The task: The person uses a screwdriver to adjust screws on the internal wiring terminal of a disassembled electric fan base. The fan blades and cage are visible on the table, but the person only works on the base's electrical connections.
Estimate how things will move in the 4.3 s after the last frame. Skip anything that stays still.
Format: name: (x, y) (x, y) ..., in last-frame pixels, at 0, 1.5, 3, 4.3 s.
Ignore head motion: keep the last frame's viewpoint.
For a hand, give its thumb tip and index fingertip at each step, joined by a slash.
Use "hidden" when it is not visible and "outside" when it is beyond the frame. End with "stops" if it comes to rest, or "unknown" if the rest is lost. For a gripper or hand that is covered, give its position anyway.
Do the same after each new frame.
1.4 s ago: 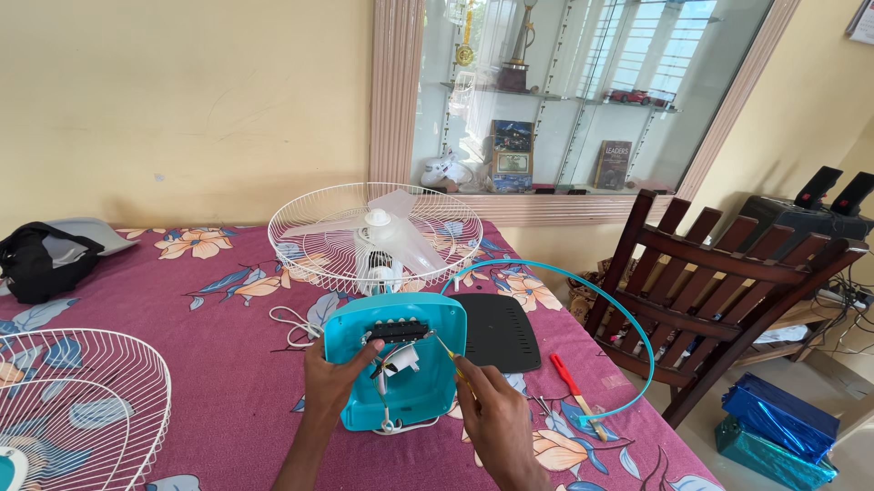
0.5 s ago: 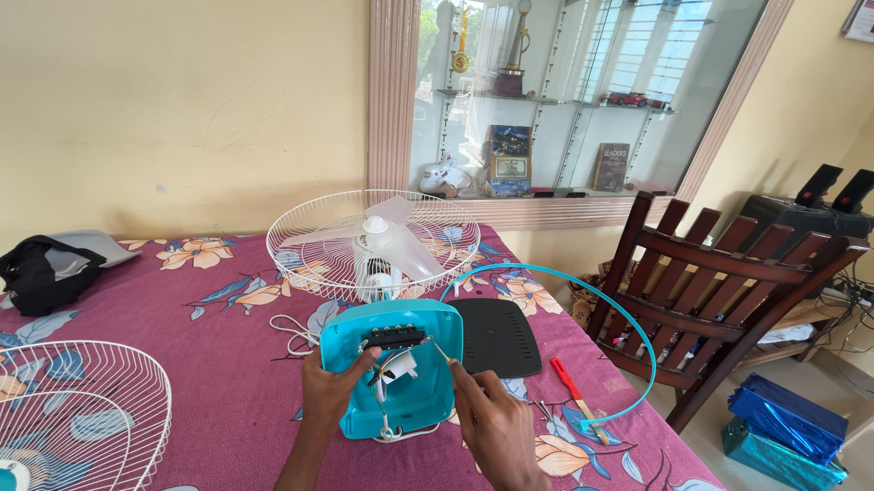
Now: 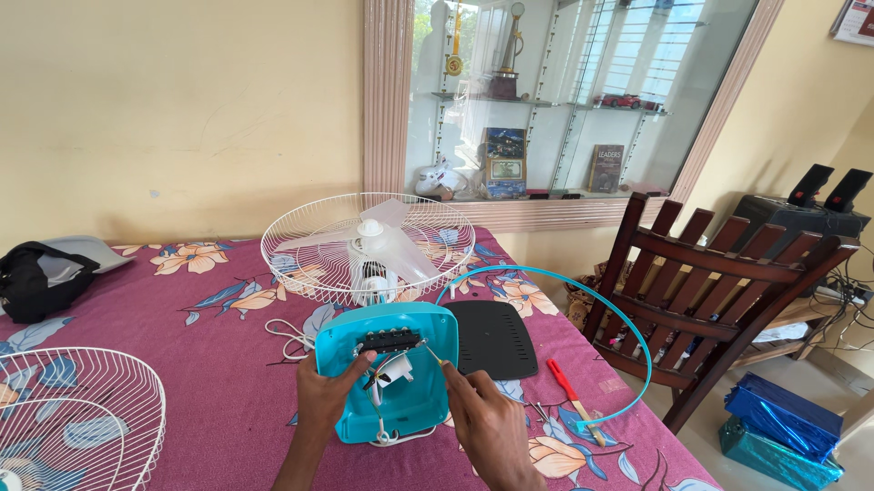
yellow-handled screwdriver: (444, 367) (461, 378) (446, 367) (440, 376)
left hand: (372, 357)/(361, 344) (374, 360)/(337, 319) (374, 358)/(362, 338) (374, 354)/(363, 334)
right hand: (448, 391)/(447, 362) (457, 388)/(456, 372) (449, 386)/(447, 361) (455, 377)/(433, 377)

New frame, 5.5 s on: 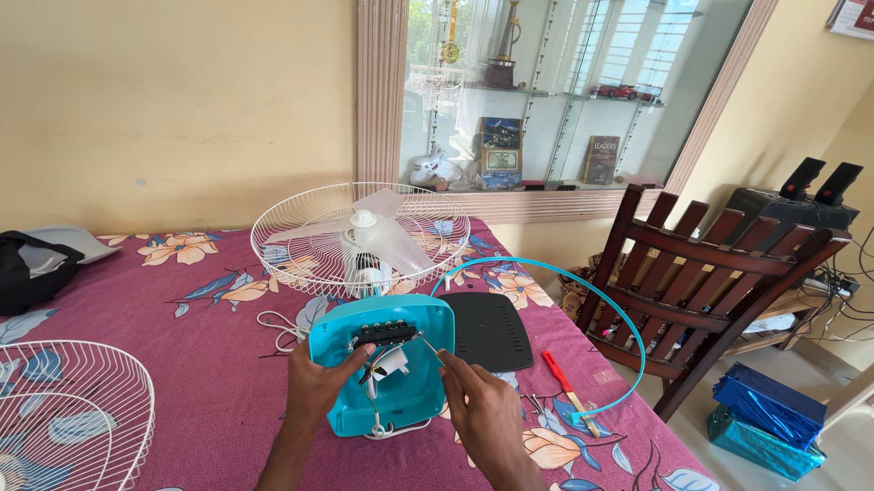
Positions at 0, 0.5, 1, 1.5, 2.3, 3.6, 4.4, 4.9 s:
yellow-handled screwdriver: (441, 357) (437, 355) (432, 370) (455, 371) (435, 349) (439, 378) (438, 351) (438, 352)
left hand: (369, 350)/(357, 329) (369, 351)/(358, 331) (369, 351)/(357, 326) (369, 351)/(357, 330) (368, 351)/(358, 332) (365, 352)/(348, 325) (371, 348)/(344, 317) (374, 348)/(350, 321)
right hand: (444, 374)/(442, 351) (441, 375)/(443, 364) (448, 372)/(426, 367) (443, 373)/(441, 352) (444, 376)/(439, 348) (452, 376)/(434, 371) (445, 373)/(442, 347) (445, 376)/(442, 349)

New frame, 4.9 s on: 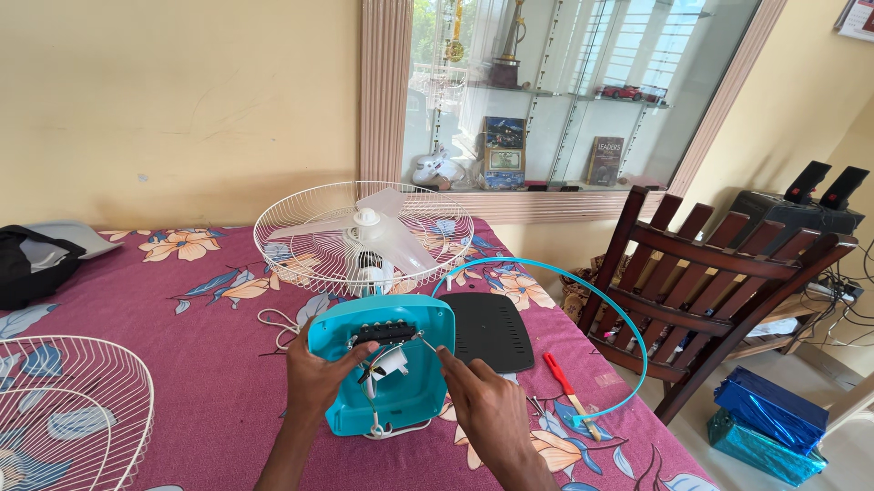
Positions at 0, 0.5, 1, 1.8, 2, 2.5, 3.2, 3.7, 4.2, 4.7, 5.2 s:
yellow-handled screwdriver: (438, 352) (437, 350) (436, 359) (450, 368) (461, 370) (440, 352) (436, 350) (438, 359) (434, 363) (437, 374) (443, 381)
right hand: (445, 375)/(443, 349) (440, 373)/(440, 346) (436, 360)/(427, 346) (459, 367)/(442, 364) (453, 374)/(457, 361) (445, 373)/(446, 352) (453, 377)/(441, 347) (437, 361)/(444, 357) (445, 360)/(432, 369) (449, 368)/(433, 375) (448, 372)/(441, 383)

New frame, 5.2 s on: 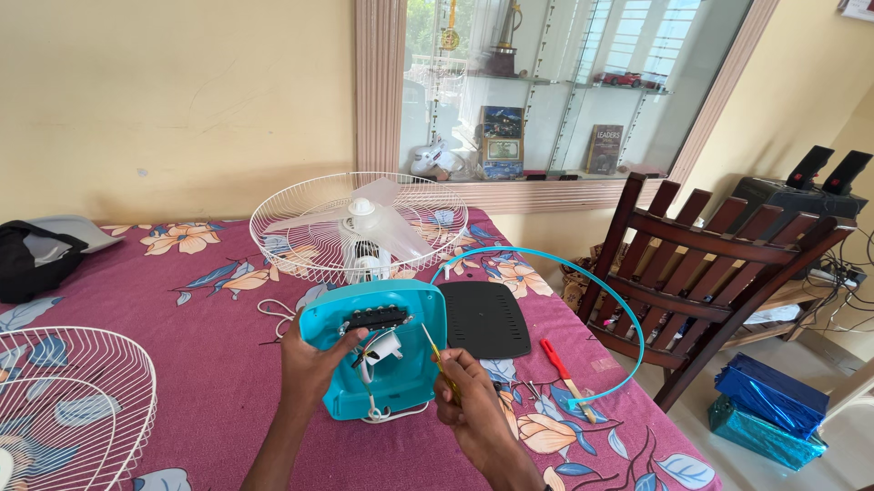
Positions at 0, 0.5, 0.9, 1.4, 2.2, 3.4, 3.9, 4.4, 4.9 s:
yellow-handled screwdriver: (440, 361) (470, 369) (460, 368) (433, 342) (431, 337) (436, 343) (430, 348) (436, 353) (459, 362)
left hand: (364, 333)/(341, 307) (365, 333)/(303, 292) (395, 331)/(340, 260) (397, 328)/(355, 280) (397, 333)/(357, 281) (392, 332)/(359, 284) (390, 331)/(357, 285) (393, 332)/(359, 284) (390, 331)/(353, 279)
right hand: (445, 353)/(438, 363) (468, 381)/(464, 363) (458, 380)/(460, 355) (438, 371)/(438, 343) (439, 365)/(436, 338) (442, 355)/(438, 344) (438, 353)/(430, 354) (447, 353)/(443, 360) (467, 367)/(462, 366)

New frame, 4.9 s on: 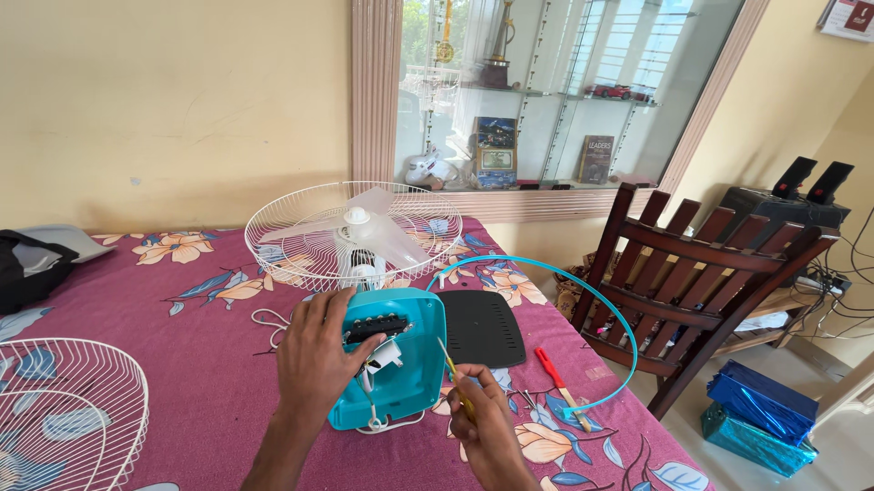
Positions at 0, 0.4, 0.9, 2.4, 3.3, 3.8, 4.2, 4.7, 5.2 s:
yellow-handled screwdriver: (453, 372) (462, 383) (446, 364) (437, 357) (430, 354) (433, 355) (427, 358) (426, 364) (428, 365)
left hand: (384, 342)/(347, 289) (381, 340)/(346, 286) (397, 341)/(382, 275) (397, 344)/(372, 298) (399, 344)/(377, 298) (399, 344)/(377, 296) (399, 345)/(377, 296) (398, 345)/(379, 293) (392, 344)/(379, 283)
right hand: (461, 377)/(456, 376) (465, 400)/(463, 375) (449, 383)/(454, 363) (444, 380)/(448, 356) (435, 375)/(445, 364) (436, 368)/(441, 358) (439, 368)/(428, 371) (438, 368)/(417, 375) (441, 369)/(417, 374)

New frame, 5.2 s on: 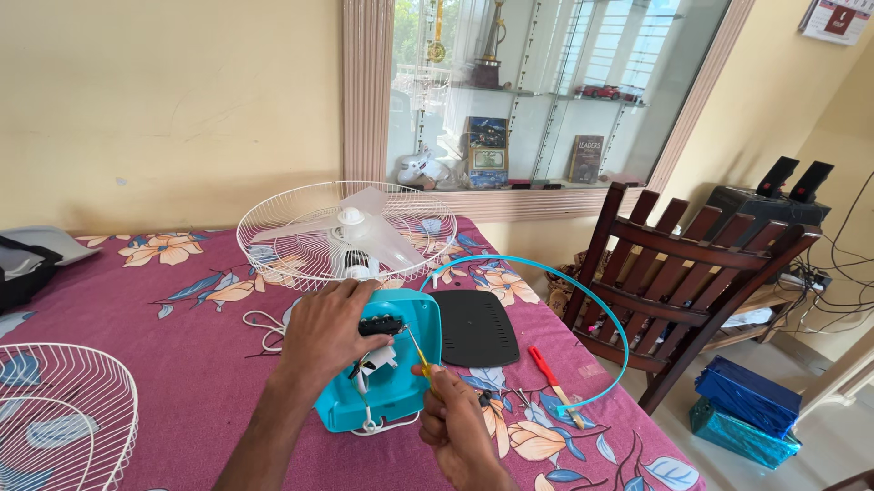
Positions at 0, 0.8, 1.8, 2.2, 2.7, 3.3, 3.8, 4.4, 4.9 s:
yellow-handled screwdriver: (425, 364) (413, 373) (369, 373) (369, 371) (362, 362) (364, 361) (361, 359) (364, 369) (379, 373)
left hand: (389, 344)/(375, 282) (359, 350)/(338, 316) (357, 342)/(342, 323) stops
right hand: (438, 369)/(414, 373) (413, 379)/(417, 372) (369, 385)/(371, 367) (371, 383)/(372, 361) (370, 385)/(370, 363) (373, 385)/(375, 369) (389, 385)/(372, 356) (365, 376)/(368, 384) (386, 383)/(379, 372)

